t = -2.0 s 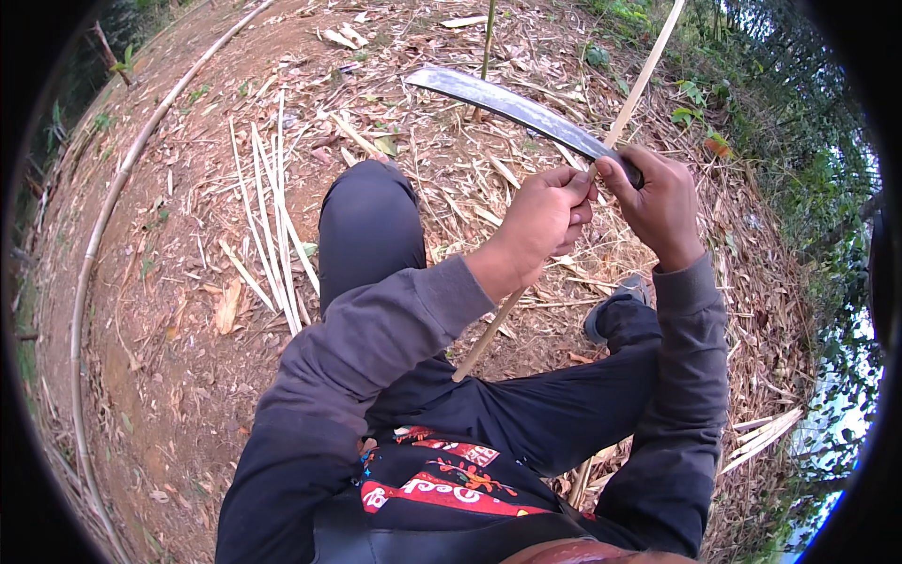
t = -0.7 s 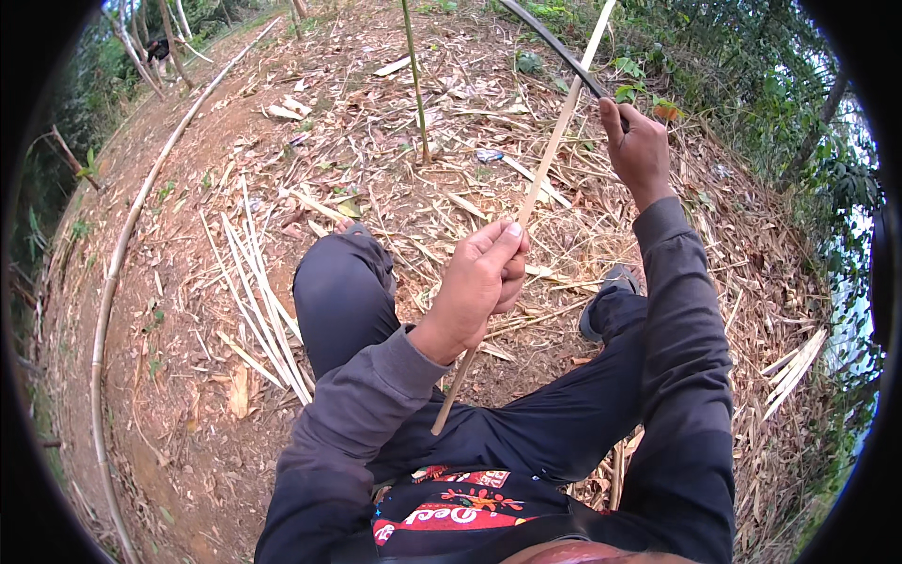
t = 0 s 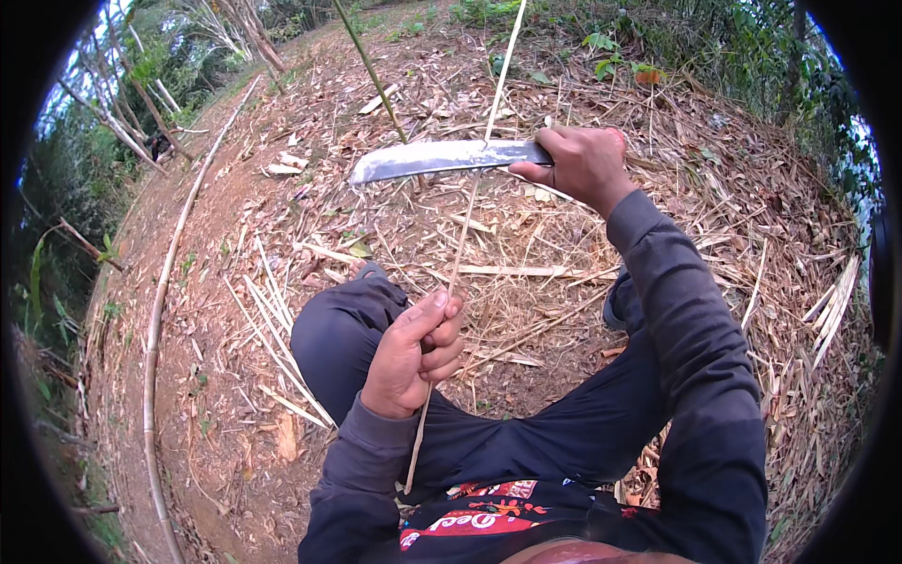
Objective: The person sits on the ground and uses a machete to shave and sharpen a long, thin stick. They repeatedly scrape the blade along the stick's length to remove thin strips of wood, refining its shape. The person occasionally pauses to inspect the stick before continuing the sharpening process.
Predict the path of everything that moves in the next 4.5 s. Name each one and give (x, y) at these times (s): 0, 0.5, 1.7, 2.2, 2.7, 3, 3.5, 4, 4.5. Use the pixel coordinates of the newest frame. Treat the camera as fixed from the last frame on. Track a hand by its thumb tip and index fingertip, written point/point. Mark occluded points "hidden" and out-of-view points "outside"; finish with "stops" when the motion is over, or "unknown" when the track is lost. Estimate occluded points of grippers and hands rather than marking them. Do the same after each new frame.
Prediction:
machete with reddish wooden handle: (486, 154) (484, 175) (515, 128) (424, 280) (420, 318) (449, 230) (452, 219) (445, 245) (472, 250)
long thin bamboo stick: (462, 240) (463, 255) (486, 224) (457, 255) (445, 272) (468, 230) (480, 266) (467, 264) (476, 276)
left hand: (438, 297)/(446, 315) (422, 361)/(427, 376) (477, 282)/(490, 303) (457, 284)/(474, 304) (453, 295)/(460, 325) (465, 271)/(478, 298) (472, 296)/(486, 319) (466, 312)/(477, 334) (475, 325)/(483, 346)
right hand: (516, 170)/(555, 152) (508, 194)/(548, 176) (492, 165)/(506, 177) (492, 265)/(470, 244) (455, 271)/(473, 269) (496, 216)/(511, 221) (507, 211)/(526, 214) (495, 227)/(502, 224) (509, 208)/(522, 205)

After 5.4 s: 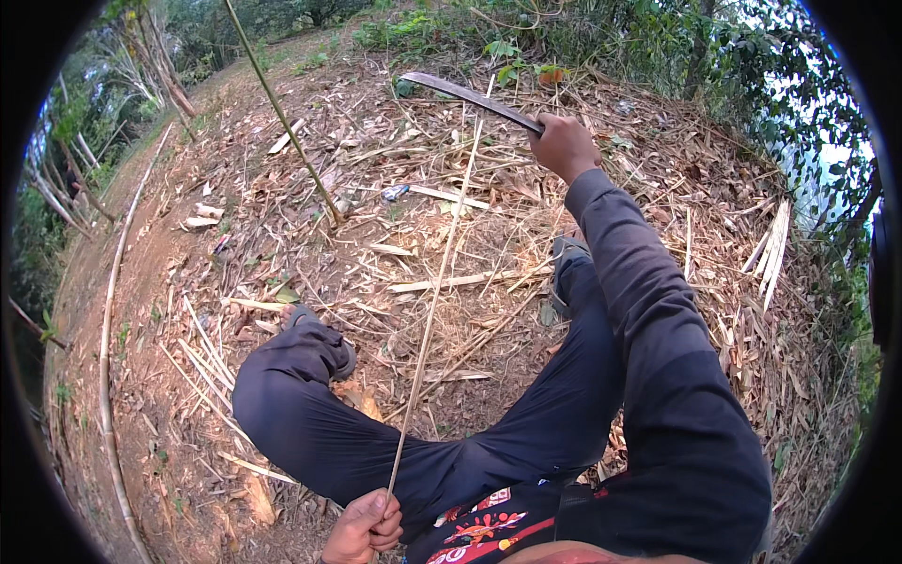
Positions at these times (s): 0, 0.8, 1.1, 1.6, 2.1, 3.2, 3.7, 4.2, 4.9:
machete with reddish wooden handle: (496, 107) (479, 74) (542, 85) (452, 146) (463, 161) (369, 165) (337, 359) (342, 346) (402, 83)
long thin bamboo stick: (441, 275) (431, 302) (371, 295) (372, 271) (369, 273) (357, 289) (366, 301) (364, 290) (411, 284)
left hand: (381, 492)/(389, 515) (372, 536)/(383, 550) (365, 521)/(376, 533) (372, 416)/(382, 439) (385, 411)/(388, 422) (347, 314)/(370, 314) (362, 335)/(363, 318) (370, 329)/(366, 319) (405, 330)/(406, 325)
right hand: (535, 126)/(540, 123) (497, 106)/(510, 110) (516, 108)/(518, 126) (421, 161)/(406, 189) (426, 165)/(419, 188) (393, 224)/(407, 221) (370, 363)/(402, 307) (376, 351)/(400, 288) (425, 129)/(464, 148)

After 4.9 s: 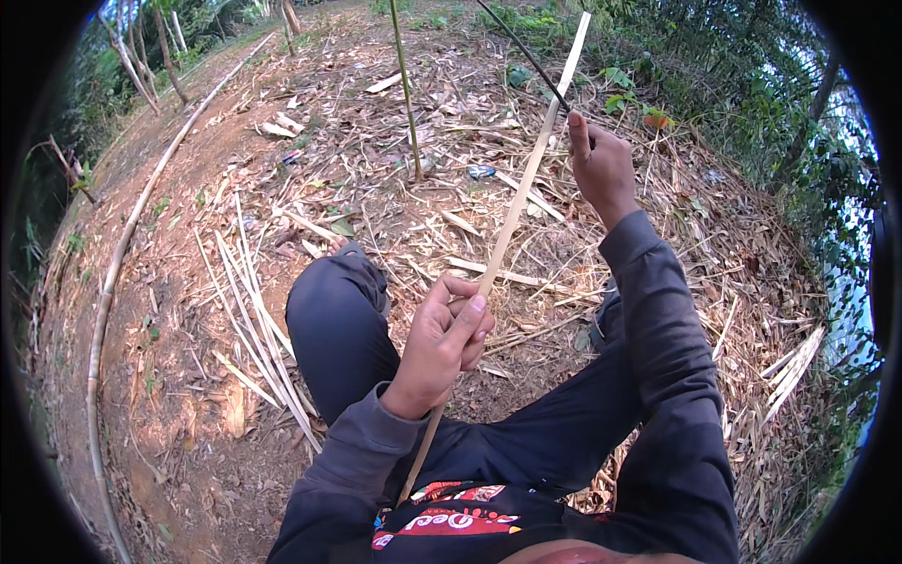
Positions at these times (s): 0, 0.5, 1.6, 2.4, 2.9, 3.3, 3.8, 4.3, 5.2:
machete with reddish wooden handle: (544, 75) (647, 110) (561, 148) (574, 143) (522, 123) (498, 155) (489, 148) (471, 144) (434, 223)
long thin bamboo stick: (496, 259) (488, 239) (465, 304) (434, 295) (474, 274) (470, 295) (458, 286) stops
left hand: (475, 300)/(476, 296) (462, 303)/(462, 298) (424, 404)/(417, 386) (452, 247)/(473, 275) (501, 175)/(518, 205) (492, 190)/(506, 232) (483, 187)/(497, 227) (486, 193)/(498, 229) (467, 215)/(477, 247)
right hand: (554, 124)/(577, 156) (634, 120)/(621, 152) (540, 157)/(529, 169) (576, 145)/(534, 176) (536, 188)/(539, 186) (529, 189)/(553, 168) (521, 180)/(552, 153) (508, 192)/(544, 164) (474, 223)/(525, 198)

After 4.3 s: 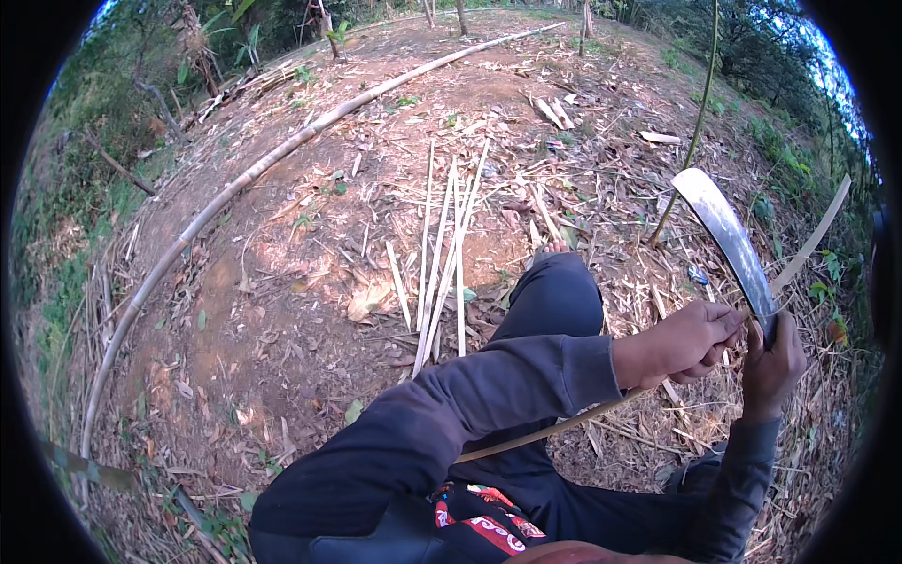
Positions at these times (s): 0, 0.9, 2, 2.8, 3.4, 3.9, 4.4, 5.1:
machete with reddish wooden handle: (744, 264) (694, 304) (760, 267) (835, 335) (795, 306) (793, 300) (830, 322) (684, 292)
long thin bamboo stick: (669, 371) (677, 366) (699, 360) (650, 362) (679, 366) (682, 379) (676, 404) (674, 366)
left hand: (742, 313)/(730, 345) (720, 319)/(711, 348) (719, 338)/(707, 364) (695, 340)/(683, 363) (718, 337)/(713, 361) (727, 355)/(711, 371) (712, 380)/(696, 403) (716, 337)/(705, 359)
right hand: (746, 322)/(774, 319) (717, 328)/(754, 336) (773, 308)/(787, 329) (820, 340)/(801, 366) (780, 303)/(761, 318) (768, 312)/(762, 323) (814, 322)/(802, 320) (702, 339)/(733, 339)

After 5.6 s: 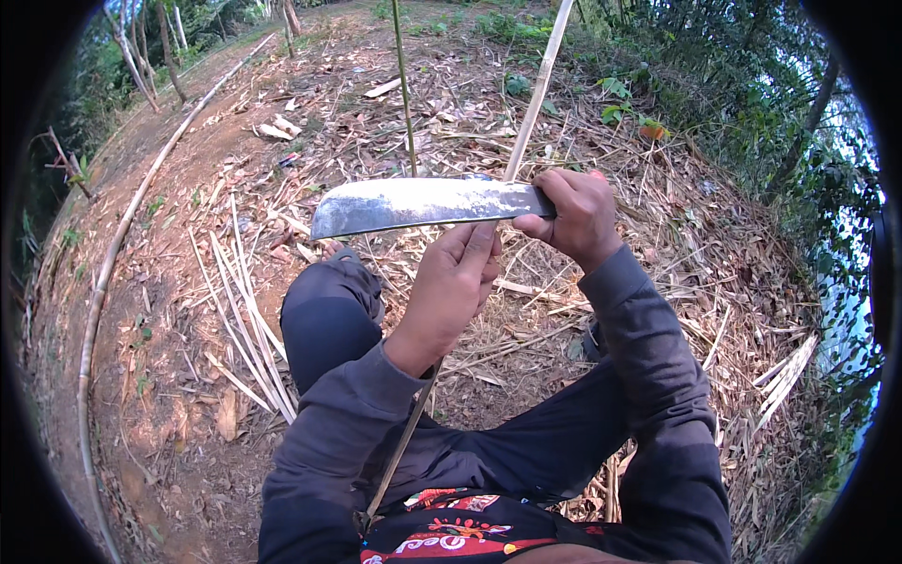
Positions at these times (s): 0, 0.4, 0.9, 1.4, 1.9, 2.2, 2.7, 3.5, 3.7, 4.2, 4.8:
machete with reddish wooden handle: (465, 200) (481, 199) (458, 215) (561, 131) (577, 114) (539, 147) (593, 103) (544, 155) (519, 182) (561, 204) (585, 180)
long thin bamboo stick: (472, 275) (458, 282) (442, 288) (448, 287) (476, 290) (478, 285) (442, 268) (109, 61) (239, 138) (434, 304) (473, 232)
left hand: (486, 222)/(497, 251) (479, 234)/(488, 260) (459, 239)/(468, 262) (462, 238)/(474, 263) (481, 255)/(486, 283) (479, 262)/(483, 288) (445, 240)/(461, 260) unknown
right hand: (503, 227)/(544, 194) (511, 219)/(553, 188) (496, 222)/(544, 209) (572, 169)/(593, 200) (581, 157)/(609, 172) (573, 176)/(605, 179) (606, 145)/(602, 174) (508, 198)/(503, 210) (499, 206)/(478, 228) (528, 195)/(521, 200) (559, 162)/(537, 157)

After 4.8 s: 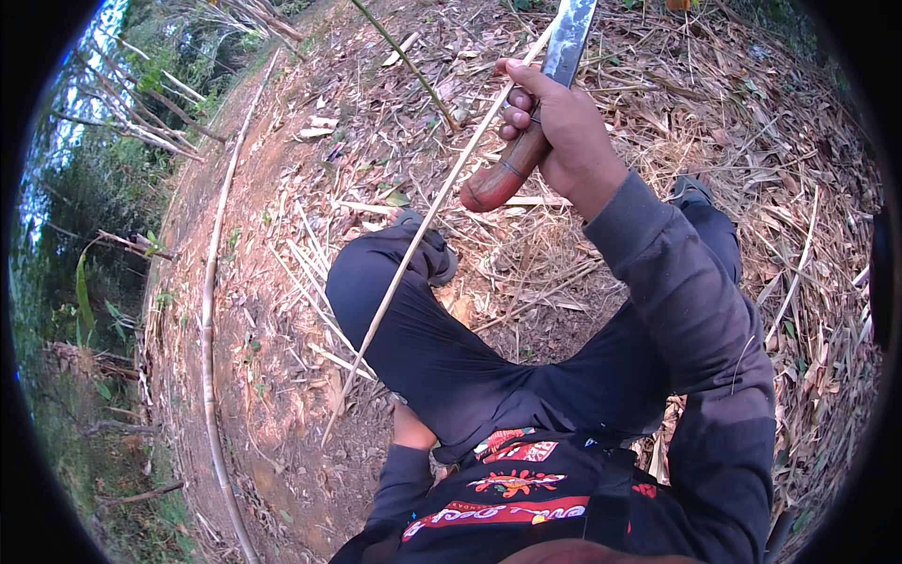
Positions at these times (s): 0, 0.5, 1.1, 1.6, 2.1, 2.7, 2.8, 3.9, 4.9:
machete with reddish wooden handle: (558, 70) (558, 47) (517, 18) (414, 214) (444, 213) outside outside (447, 217) (471, 89)
long thin bamboo stick: (458, 169) (486, 128) (463, 143) (458, 157) (462, 167) (454, 189) (454, 189) (471, 191) (473, 190)
left hand: (443, 412)/(434, 390) (350, 260)/(379, 251) (444, 148)/(479, 166) (449, 201)/(485, 227) (461, 204)/(483, 229) (446, 211)/(465, 238) (446, 207)/(467, 233) (464, 209)/(477, 238) (466, 208)/(481, 237)
right hand: (514, 64)/(498, 68) (521, 45)/(494, 49) (534, 42)/(531, 76) (455, 222)/(486, 161) (477, 215)/(511, 142) outside/(644, 42) outside/(652, 45) (481, 214)/(518, 159) (506, 101)/(563, 83)

